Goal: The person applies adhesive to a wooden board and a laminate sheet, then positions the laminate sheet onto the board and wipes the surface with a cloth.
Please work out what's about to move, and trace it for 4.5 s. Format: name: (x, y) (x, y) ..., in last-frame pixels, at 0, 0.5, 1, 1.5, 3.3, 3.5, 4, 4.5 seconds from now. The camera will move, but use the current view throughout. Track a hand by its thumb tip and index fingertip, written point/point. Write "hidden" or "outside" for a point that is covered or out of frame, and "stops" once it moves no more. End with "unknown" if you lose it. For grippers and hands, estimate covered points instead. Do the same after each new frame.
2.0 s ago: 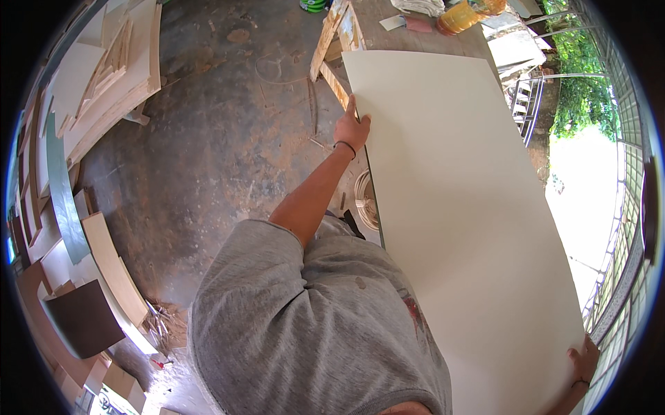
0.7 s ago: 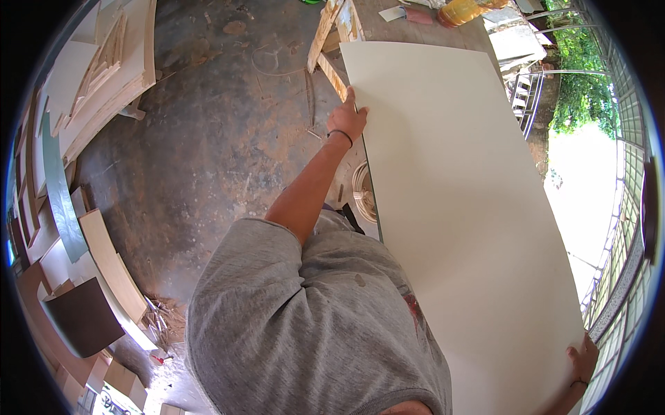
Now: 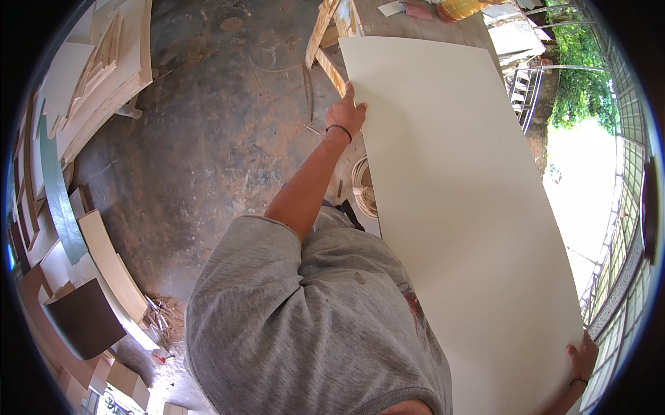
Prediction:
large cream laminate sheet: (462, 214) (462, 214) (463, 213) (462, 212) (463, 204) (463, 214) (463, 221) (466, 228)
left hand: (365, 106)/(346, 82) (365, 106)/(347, 82) (366, 106)/(347, 82) (367, 107)/(347, 84) (341, 51)/(348, 52) (356, 128)/(358, 125) (385, 194)/(371, 167) (384, 195)/(371, 167)
right hand: (573, 349)/(581, 332) (574, 350)/(585, 332) (574, 350)/(585, 331) (573, 348)/(581, 332) (573, 345)/(581, 329) (575, 344)/(581, 330) (582, 343)/(587, 323) (577, 339)/(588, 318)

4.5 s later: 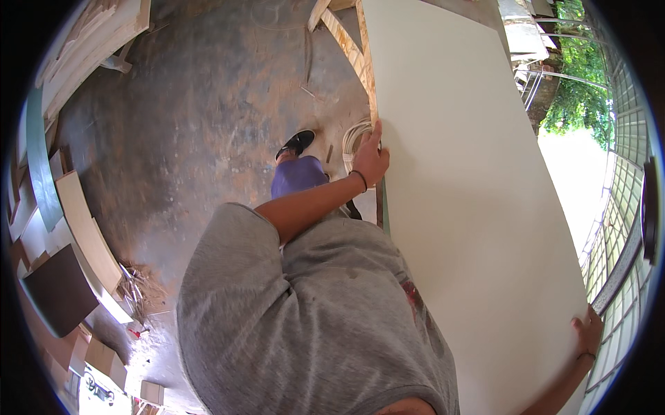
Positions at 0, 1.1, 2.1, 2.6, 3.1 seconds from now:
large cream laminate sheet: (473, 192) (467, 232) (463, 238) (467, 231) (459, 213)
left hand: (386, 151)/(375, 120) (388, 212)/(380, 214) (382, 210)/(376, 214) (380, 206)/(368, 210) (377, 194)/(366, 202)
right hand: (575, 322)/(584, 303) (563, 317)/(575, 300) (559, 315)/(570, 300) (552, 309)/(567, 297) unknown

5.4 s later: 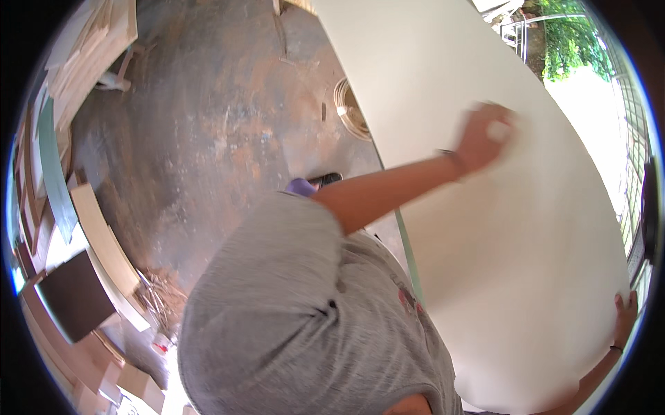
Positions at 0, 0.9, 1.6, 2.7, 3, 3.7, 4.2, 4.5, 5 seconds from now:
large cream laminate sheet: (480, 156) (479, 191) (481, 197) (472, 227) (470, 231) (464, 246) (461, 243) (459, 241) (454, 234)
left hand: (510, 133)/(508, 121) (388, 170)/(383, 161) (397, 203)/(390, 191) (410, 251)/(403, 235) (415, 271)/(407, 258) (420, 301)/(413, 288) (419, 305)/(413, 295) (419, 312)/(412, 300) (417, 317)/(410, 304)
right hand: (621, 298)/(632, 291) (586, 274)/(590, 273) (566, 262)/(570, 266) (551, 244)/(556, 243) (545, 238)/(549, 235) (525, 241)/(533, 230) (518, 235)/(528, 224) (515, 230)/(523, 221) (505, 226)/(518, 213)

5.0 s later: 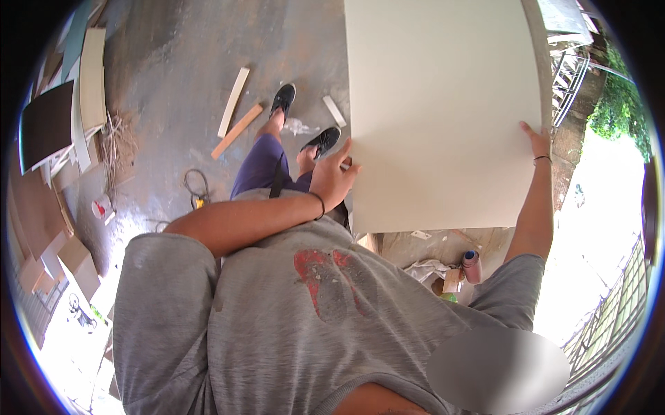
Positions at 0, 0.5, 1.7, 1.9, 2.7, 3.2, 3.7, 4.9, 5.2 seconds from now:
large cream laminate sheet: (442, 67) (432, 35) (450, 27) (456, 39) (453, 56) (456, 60) (436, 51) outside outside
small tan rectangular piece: hidden hidden (513, 220) (513, 220) (513, 220) (513, 215) (490, 270) stops
left hand: (357, 166)/(351, 137) (349, 167)/(342, 140) (334, 139)/(326, 144) (335, 135)/(330, 140) (348, 115)/(349, 116) (345, 105)/(346, 107) (334, 105)/(335, 107) (361, 6)/outside outside/(346, 2)
right hand: (520, 123)/(538, 124) (509, 119)/(527, 123) (515, 116)/(522, 121) (506, 114)/(521, 123) (455, 142)/(478, 155) (504, 189)/(511, 198) (493, 152)/(511, 164) (372, 118)/(409, 131) (390, 64)/(428, 82)

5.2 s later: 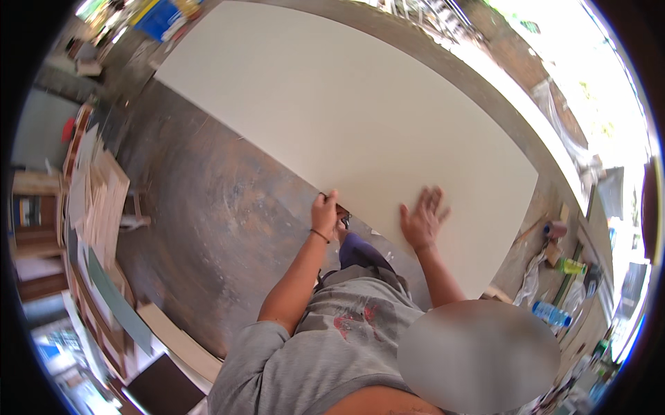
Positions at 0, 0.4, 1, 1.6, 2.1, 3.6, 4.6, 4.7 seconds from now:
large cream laminate sheet: (369, 124) (275, 66) stops
left hand: (337, 193)/(334, 193) (321, 150)/(306, 127) (262, 120)/(243, 104) (267, 130)/(258, 107) (197, 70)/(184, 70) (162, 86)/(166, 88) (168, 84)/(168, 87) (168, 84)/(168, 87)
right hand: (403, 207)/(429, 189) (336, 128)/(354, 105) (483, 156)/(505, 170) (275, 37)/(297, 21) (389, 91)/(419, 99) (194, 55)/(206, 39) (169, 93)/(173, 79) (169, 93)/(174, 79)

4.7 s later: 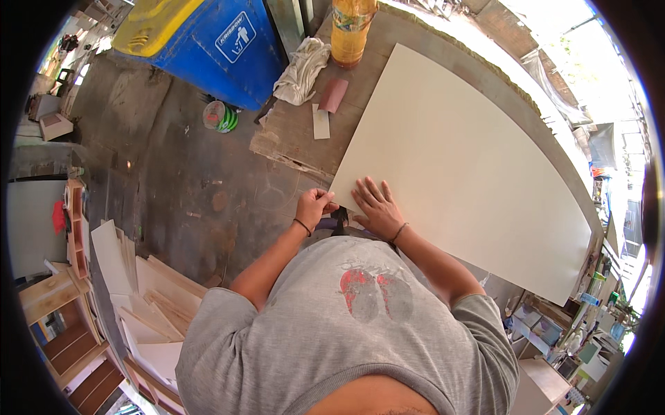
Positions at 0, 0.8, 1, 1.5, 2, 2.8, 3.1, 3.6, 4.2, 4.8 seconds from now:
large cream laminate sheet: (473, 173) (473, 173) (484, 183) (488, 182) (483, 182) (489, 168) stops
bundled white cloth: (301, 71) (301, 71) (301, 71) (301, 71) (300, 67) (434, 208) (492, 330) (495, 365) (525, 363) (558, 338)
left hand: (331, 194)/(329, 198) (336, 206)/(324, 195) (335, 207)/(321, 198) (335, 189)/(323, 183) (316, 101)/(299, 87) (396, 229)/(393, 197) (454, 319)/(474, 305) (502, 309)/(512, 300) (526, 278)/(535, 277) (527, 278)/(537, 271)
right hand: (357, 219)/(354, 192) (432, 223)/(444, 214) (474, 253)/(477, 256) (476, 246)/(471, 237) (472, 243)/(467, 241) (450, 256)/(452, 245) (477, 317)/(484, 305) (486, 358)/(488, 347) (514, 368)/(516, 358) (552, 341)/(552, 333)

